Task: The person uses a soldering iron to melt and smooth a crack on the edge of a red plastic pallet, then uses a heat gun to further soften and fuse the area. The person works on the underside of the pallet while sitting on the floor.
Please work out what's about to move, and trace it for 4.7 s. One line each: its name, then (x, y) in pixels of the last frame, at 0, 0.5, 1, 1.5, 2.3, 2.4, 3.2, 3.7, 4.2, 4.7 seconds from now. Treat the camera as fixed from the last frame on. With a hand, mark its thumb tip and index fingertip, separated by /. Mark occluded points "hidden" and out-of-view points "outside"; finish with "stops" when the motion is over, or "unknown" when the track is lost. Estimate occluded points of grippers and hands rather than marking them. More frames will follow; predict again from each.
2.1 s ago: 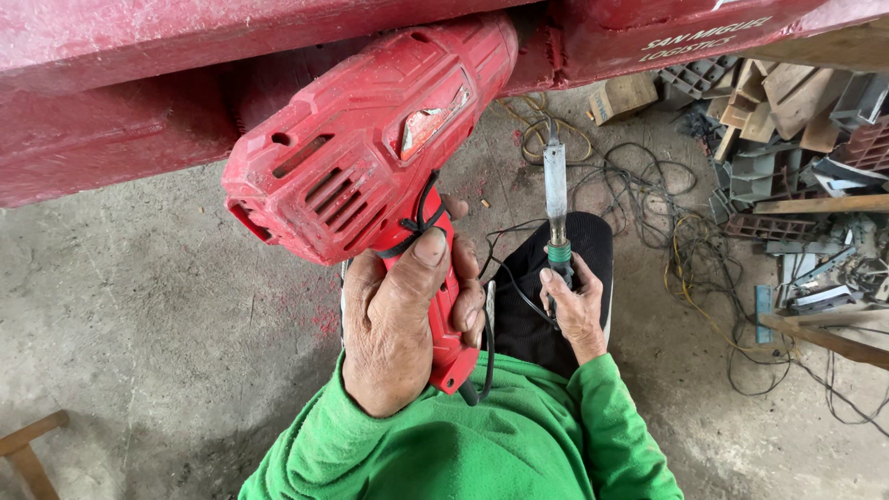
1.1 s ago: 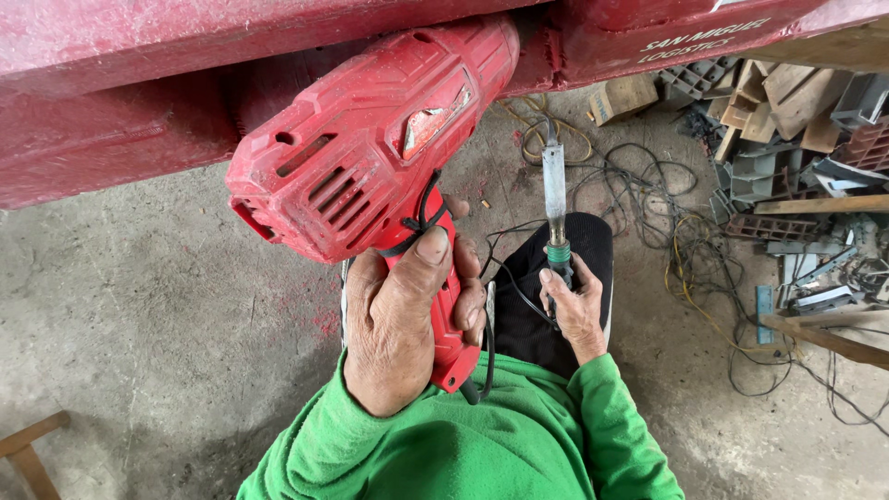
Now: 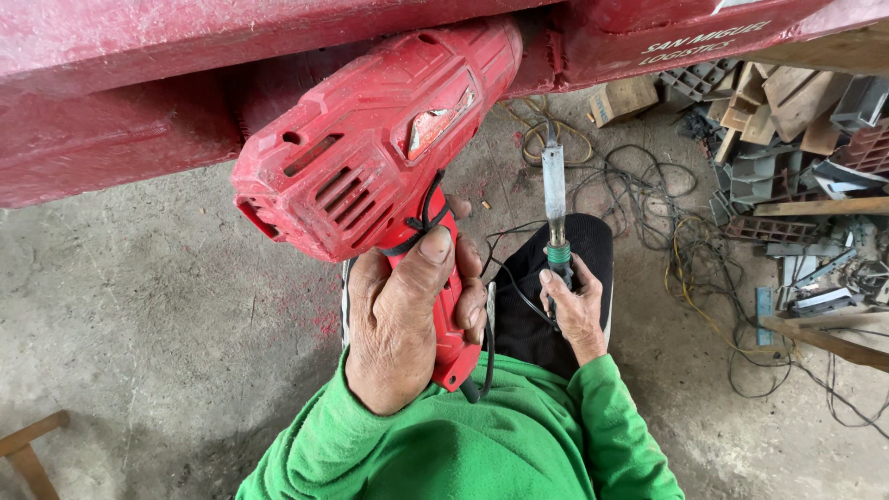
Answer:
red heat gun: (393, 156) (391, 155) (393, 155) (394, 156) (397, 166) (397, 164) (377, 143) (381, 135) (394, 133) (413, 129)
left hand: (432, 236)/(457, 206) (432, 236)/(456, 208) (435, 238)/(455, 209) (434, 239)/(455, 210) (440, 251)/(456, 221) (436, 251)/(454, 218) (426, 219)/(454, 194) (429, 211)/(460, 186) (447, 206)/(472, 183) (476, 196)/(492, 171)

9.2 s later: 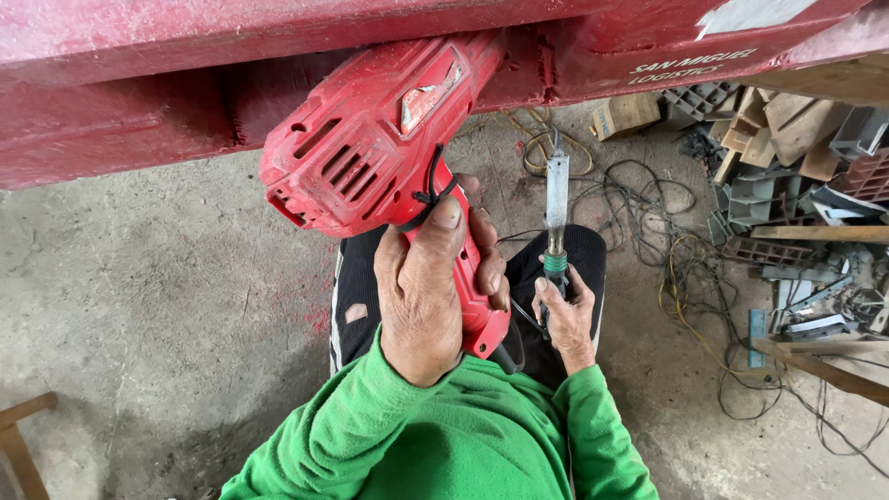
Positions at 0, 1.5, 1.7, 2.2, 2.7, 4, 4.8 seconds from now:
red heat gun: (390, 142) (374, 153) (370, 154) (405, 158) (397, 167) (382, 155) (400, 159)
green-handled soldering iron: (556, 253) (552, 252) (548, 252) (541, 251) (532, 245) (544, 253) (546, 247)
left hand: (441, 204)/(469, 187) (419, 226)/(443, 202) (415, 229)/(438, 200) (434, 240)/(453, 217) (432, 246)/(454, 266) (425, 229)/(447, 210) (438, 245)/(458, 225)
right hand: (540, 280)/(541, 260) (536, 279)/(540, 259) (531, 278)/(536, 258) (524, 276)/(528, 257) (521, 274)/(524, 256) (530, 279)/(532, 259) (530, 274)/(534, 254)

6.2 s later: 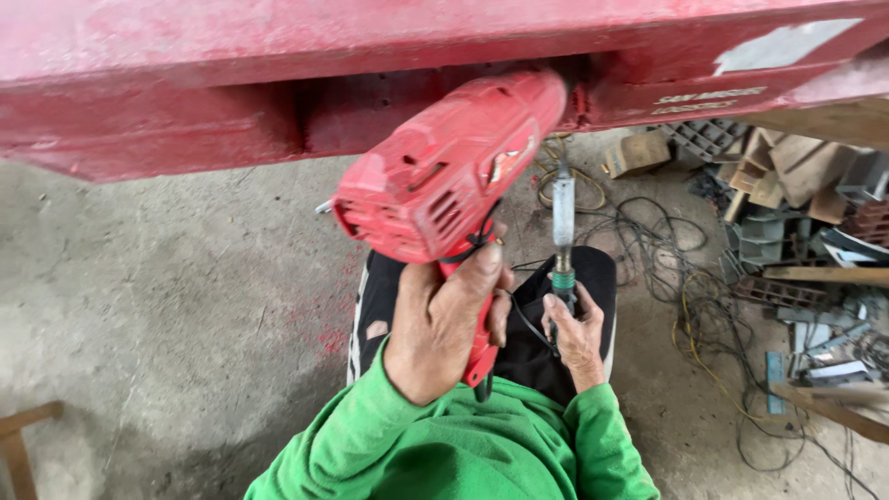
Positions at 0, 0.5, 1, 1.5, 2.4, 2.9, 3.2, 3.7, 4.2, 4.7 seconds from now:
red heat gun: (461, 178) (461, 176) (460, 174) (469, 174) (457, 176) (454, 172) (451, 168) (436, 177) (445, 167) (441, 167)
green-handled soldering iron: (563, 271) (561, 270) (563, 270) (566, 271) (567, 272) (567, 269) (570, 270) (587, 312) (590, 292) (586, 287)
right hand: (548, 296)/(549, 278) (546, 298)/(548, 278) (546, 297)/(549, 279) (550, 297)/(553, 279) (552, 297)/(555, 280) (552, 296)/(555, 278) (554, 299)/(557, 279) (564, 359)/(586, 318) (560, 352)/(605, 300) (557, 347)/(600, 297)

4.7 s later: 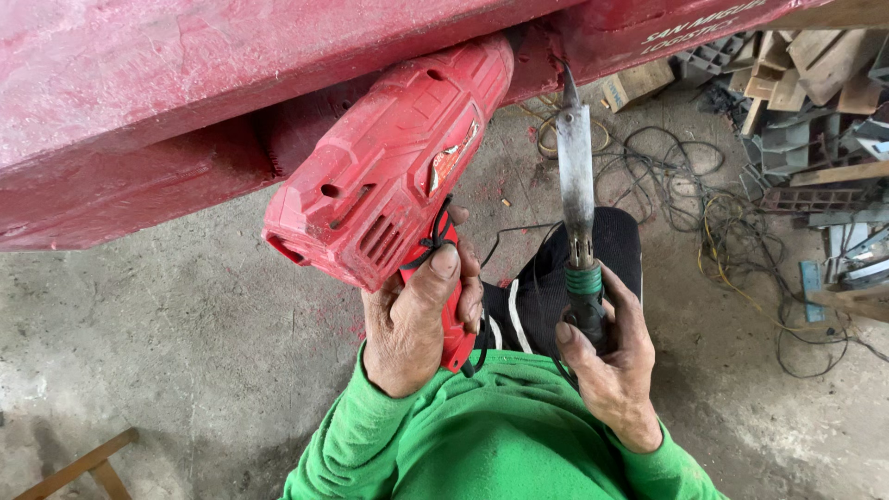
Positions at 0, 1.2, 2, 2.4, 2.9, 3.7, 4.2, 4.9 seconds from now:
red heat gun: (400, 175) (407, 192) (394, 193) (392, 193) (399, 190) (403, 204) stops
green-handled soldering iron: (582, 260) (532, 163) (578, 136) (573, 124) (598, 132) (491, 116) (590, 76) (811, 41)
left hand: (448, 253)/(454, 217) (445, 274)/(432, 244) (426, 274)/(442, 266) (432, 273)/(441, 266) (437, 275)/(441, 251) (431, 282)/(438, 233) (448, 276)/(421, 223) (427, 266)/(440, 217)
right hand: (561, 327)/(598, 267) (563, 254)/(536, 209) (570, 229)/(627, 191) (568, 228)/(550, 180) (601, 259)/(583, 217) (481, 208)/(497, 187) (594, 168)/(614, 117) (813, 182)/(817, 147)

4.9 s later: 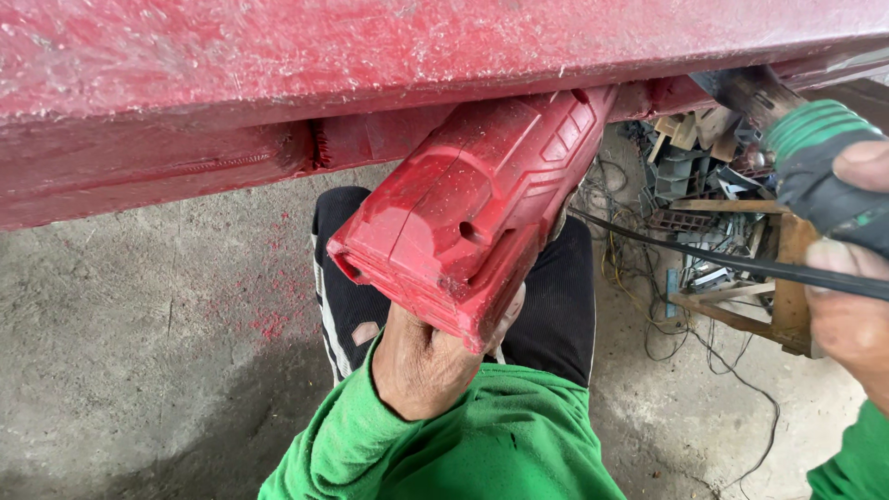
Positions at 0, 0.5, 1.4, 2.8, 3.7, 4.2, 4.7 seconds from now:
red heat gun: (472, 206) (470, 214) (483, 210) (497, 217) (484, 220) (483, 228) (479, 230)
green-handled soldering iron: (813, 136) (808, 140) (798, 110) (796, 152) (836, 118) (835, 156) (837, 114)
left hand: (502, 292)/(511, 235) (513, 314)/(504, 256) (514, 304)/(515, 257) (463, 263)/(546, 237) (510, 313)/(515, 265) (506, 320)/(509, 263) (502, 318)/(508, 261)
right hand: (794, 251)/(791, 221) (797, 264)/(813, 224) (794, 247)/(858, 202) (786, 267)/(768, 259) (835, 226)/(841, 233) (834, 214)/(835, 194) (828, 202)/(833, 183)

